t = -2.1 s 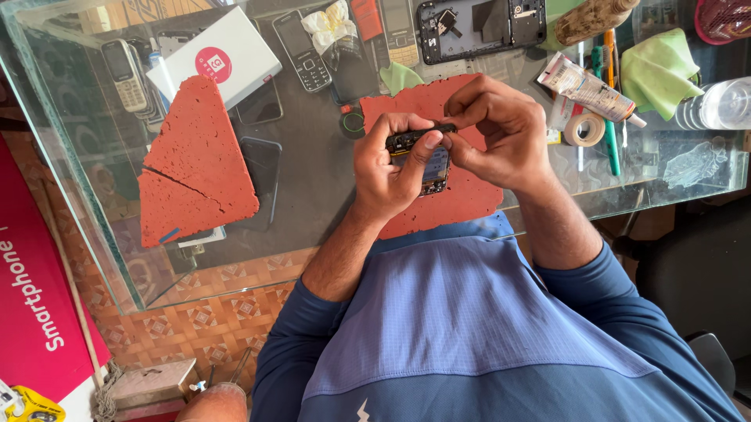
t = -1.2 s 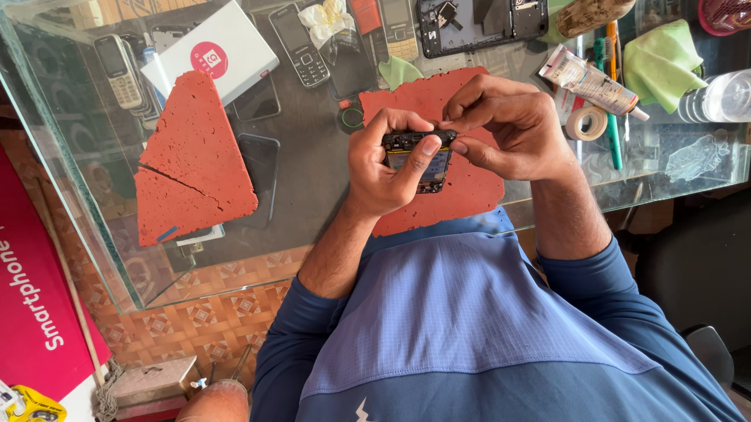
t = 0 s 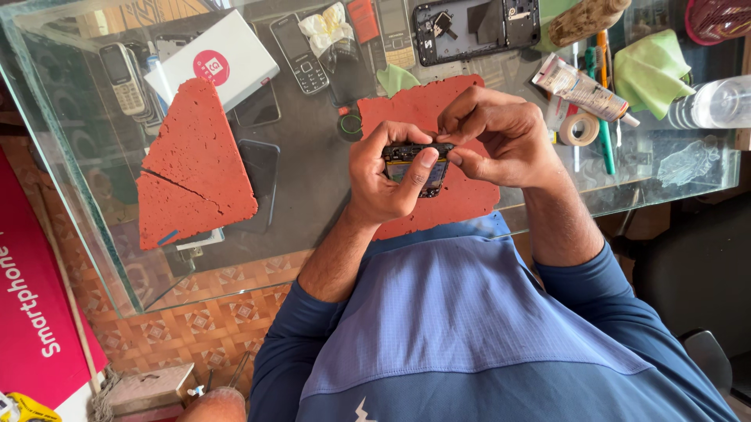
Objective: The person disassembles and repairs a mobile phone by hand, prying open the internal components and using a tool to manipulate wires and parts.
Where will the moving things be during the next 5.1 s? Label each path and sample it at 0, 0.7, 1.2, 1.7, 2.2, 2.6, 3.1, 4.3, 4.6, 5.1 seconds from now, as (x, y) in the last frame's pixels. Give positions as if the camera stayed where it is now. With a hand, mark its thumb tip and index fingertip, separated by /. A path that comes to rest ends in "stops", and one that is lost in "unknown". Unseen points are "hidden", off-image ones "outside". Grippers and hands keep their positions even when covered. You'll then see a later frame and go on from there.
opened smartphone with exposed battery: (418, 169) (418, 175) (417, 173) (422, 167) (426, 166) (425, 164) (427, 164) (423, 151) (456, 138) (430, 154)
left hand: (433, 152)/(420, 142) (431, 155)/(421, 146) (429, 152)/(419, 144) (394, 145)/(401, 116) (404, 148)/(411, 130) (401, 146)/(407, 129) (404, 147)/(409, 130) (373, 129)/(384, 115) (364, 137)/(406, 135) (393, 139)/(413, 121)
right hand: (453, 157)/(463, 152) (453, 163)/(458, 154) (448, 155)/(460, 147) (456, 142)/(456, 130) (461, 147)/(460, 130) (459, 139)/(461, 130) (457, 137)/(467, 134) (448, 155)/(447, 121) (470, 121)/(453, 98) (440, 144)/(424, 122)

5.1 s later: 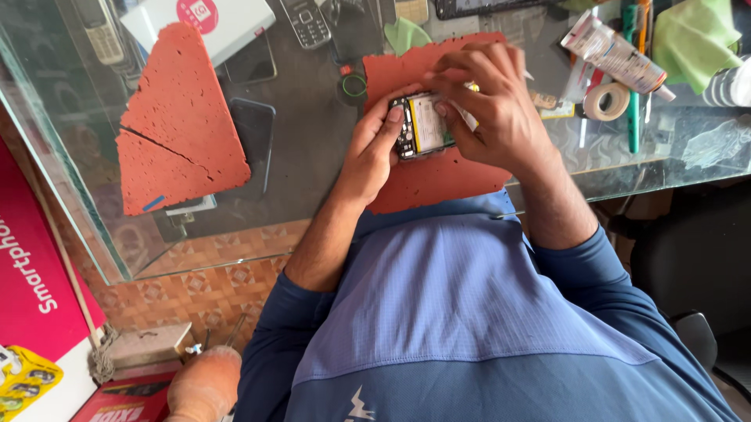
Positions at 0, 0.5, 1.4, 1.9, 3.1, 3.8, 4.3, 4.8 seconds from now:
opened smartphone with exposed battery: (439, 122) (453, 112) (455, 108) (457, 107) (452, 113) (437, 145) (425, 154) (412, 158)
left hand: (399, 103)/(422, 84) (403, 109)/(423, 85) (404, 108)/(426, 89) (404, 106)/(427, 89) (412, 131)/(401, 75) (431, 114)/(427, 92) (422, 132)/(417, 94) (420, 138)/(413, 117)
right hand: (452, 111)/(436, 84) (420, 161)/(428, 137) (415, 153)/(416, 129) (416, 157)/(414, 122) (480, 116)/(504, 67) (468, 110)/(484, 96) (450, 116)/(463, 106) (439, 130)/(450, 108)

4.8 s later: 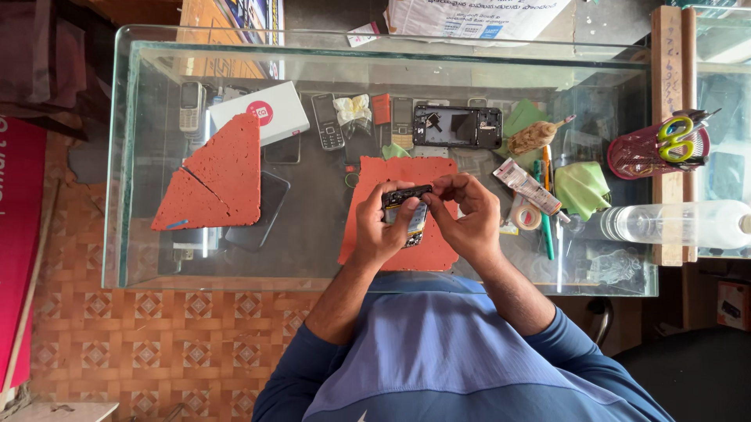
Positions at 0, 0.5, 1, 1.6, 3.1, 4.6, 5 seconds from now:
opened smartphone with exposed battery: (407, 216) (415, 209) (420, 203) stops
left hand: (416, 200)/(412, 186) (429, 201)/(421, 183) (435, 200)/(427, 179) (431, 197)/(424, 176) (425, 193)/(424, 177) (433, 194)/(425, 176) (432, 196)/(425, 180)
right hand: (429, 199)/(438, 185) (441, 193)/(451, 179) (449, 188)/(458, 179) (448, 190)/(454, 182) (447, 194)/(456, 166) (451, 186)/(454, 183) (449, 187)/(454, 184)

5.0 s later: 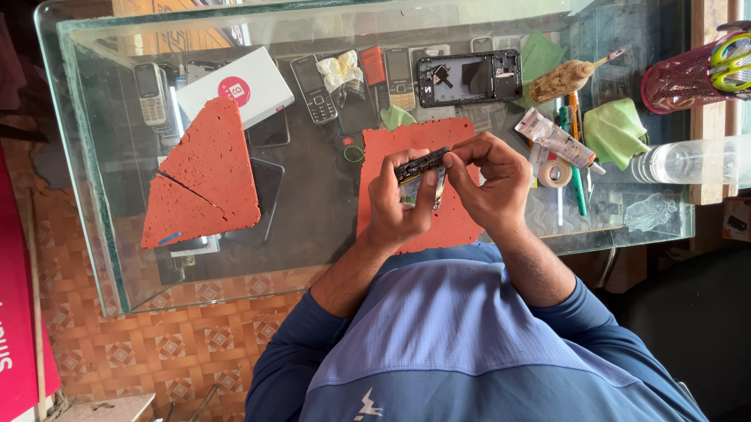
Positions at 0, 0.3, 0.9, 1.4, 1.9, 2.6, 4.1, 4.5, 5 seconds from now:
opened smartphone with exposed battery: (420, 183) (423, 184) (423, 186) (421, 183) (418, 184) (430, 193) (429, 200) (424, 192) (424, 190)
left hand: (432, 174)/(421, 156) (407, 175)/(420, 155) (406, 176)/(417, 160) (406, 171)/(414, 155) (423, 164)/(417, 154) (430, 169)/(425, 160) (409, 158)/(412, 151) (415, 168)/(409, 154) (430, 183)/(411, 161)
right hand: (449, 160)/(454, 156) (448, 159)/(453, 159) (447, 164)/(455, 165) (443, 171)/(446, 161) (442, 174)/(442, 163) (453, 171)/(465, 174) (457, 176)/(451, 163) (447, 177)/(455, 150) (444, 178)/(453, 168)

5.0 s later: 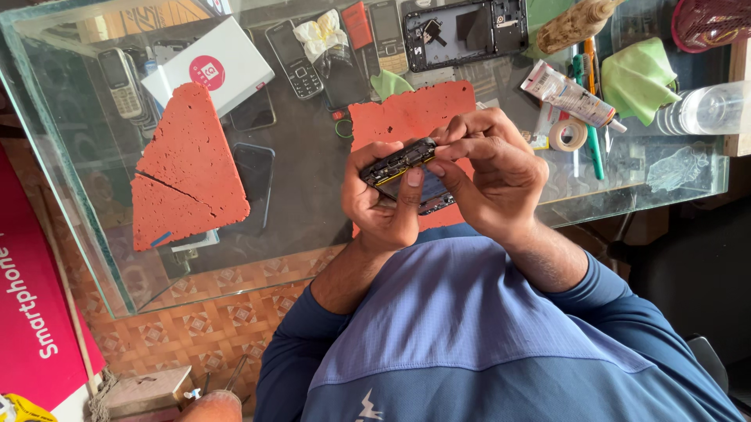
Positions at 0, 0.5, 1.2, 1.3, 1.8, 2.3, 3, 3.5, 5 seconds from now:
opened smartphone with exposed battery: (411, 181) (413, 187) (409, 195) (409, 195) (409, 201) (419, 216) (417, 211) (414, 185) (426, 192)
left hand: (417, 171)/(395, 148) (420, 181)/(395, 154) (424, 194)/(402, 173) (424, 193)/(402, 173) (424, 197)/(403, 180) (429, 207)/(415, 199) (428, 202)/(411, 189) (427, 182)/(406, 156) (419, 186)/(411, 162)
right hand: (433, 165)/(440, 155) (440, 165)/(446, 163) (445, 180)/(454, 181) (444, 179)/(453, 180) (440, 185)/(457, 187) (455, 194)/(466, 195) (448, 191)/(463, 192) (441, 166)/(451, 157) (459, 170)/(455, 150)

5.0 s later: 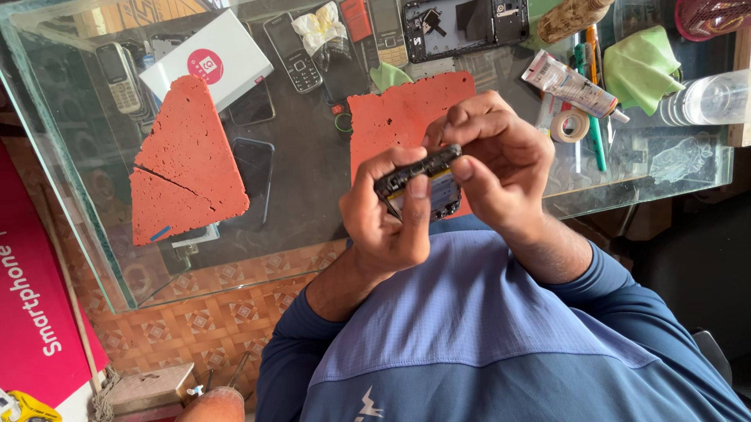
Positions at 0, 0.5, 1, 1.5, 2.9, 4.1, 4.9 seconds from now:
left hand: (418, 180)/(409, 155) (421, 167)/(407, 142) (427, 168)/(417, 147) (419, 169)/(407, 146) (411, 158)/(414, 130) (401, 166)/(422, 136) (379, 187)/(431, 128)
right hand: (458, 163)/(454, 142) (445, 146)/(456, 133) (455, 144)/(462, 146) (457, 151)/(473, 134) (457, 138)/(457, 136) (443, 154)/(451, 136) (421, 167)/(442, 131)

